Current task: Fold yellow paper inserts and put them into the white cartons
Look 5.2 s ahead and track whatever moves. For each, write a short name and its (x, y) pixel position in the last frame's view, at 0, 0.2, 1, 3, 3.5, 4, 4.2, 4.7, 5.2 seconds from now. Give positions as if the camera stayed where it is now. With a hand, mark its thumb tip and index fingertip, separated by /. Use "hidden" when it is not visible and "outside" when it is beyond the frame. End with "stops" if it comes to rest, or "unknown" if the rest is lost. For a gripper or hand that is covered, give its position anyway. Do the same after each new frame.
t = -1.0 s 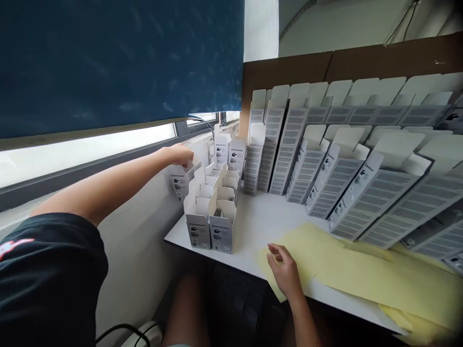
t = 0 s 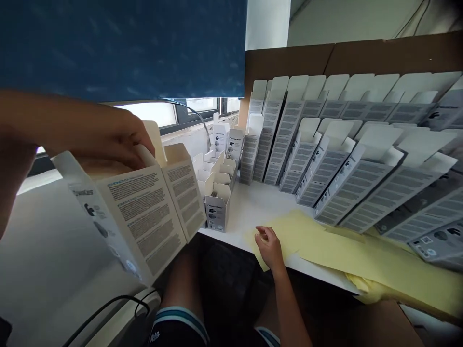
pair of small white cartons: (201, 190) (214, 206) (241, 180) (241, 176) stops
pair of small white cartons: hidden hidden hidden hidden hidden (187, 181) (179, 186) (144, 218) (198, 279)

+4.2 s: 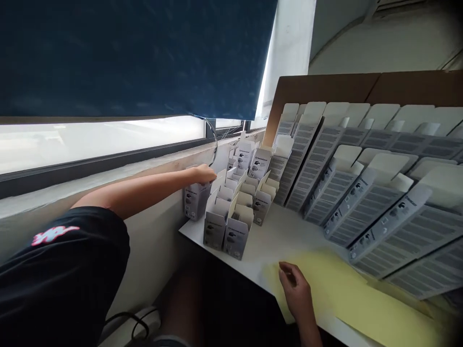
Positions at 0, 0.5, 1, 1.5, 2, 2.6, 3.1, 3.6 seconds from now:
pair of small white cartons: (197, 199) (160, 231) (213, 338) (269, 239) (258, 234) (264, 234) stops
left hand: (203, 185)/(207, 186) (162, 206)/(172, 203) (238, 265)/(252, 293) (283, 215)/(289, 221) (270, 215)/(274, 218) (290, 212)/(293, 210) (227, 152)/(230, 155) (227, 163)/(232, 163)

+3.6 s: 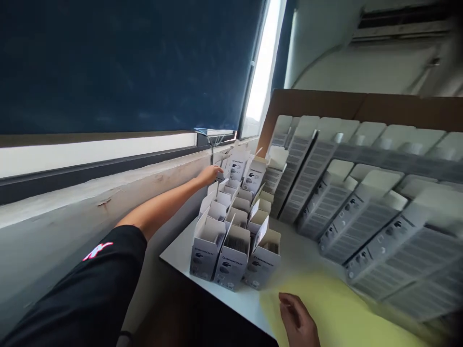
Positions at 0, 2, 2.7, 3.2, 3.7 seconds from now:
pair of small white cartons: hidden hidden outside outside (292, 222)

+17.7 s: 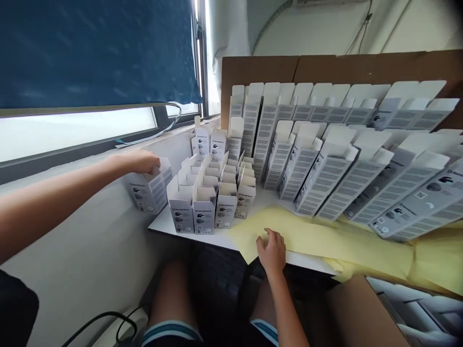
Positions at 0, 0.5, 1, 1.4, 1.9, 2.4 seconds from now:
pair of small white cartons: (150, 188) (107, 233) (192, 293) (270, 221) (266, 190) (259, 181)
left hand: (150, 171)/(156, 170) (111, 195)/(110, 198) (179, 248)/(187, 264) (273, 196)/(278, 197) (268, 173)/(275, 173) (269, 173)/(268, 167)
right hand: (262, 237)/(264, 230) (262, 238)/(264, 230) (265, 246)/(266, 242) (278, 251)/(277, 247) stops

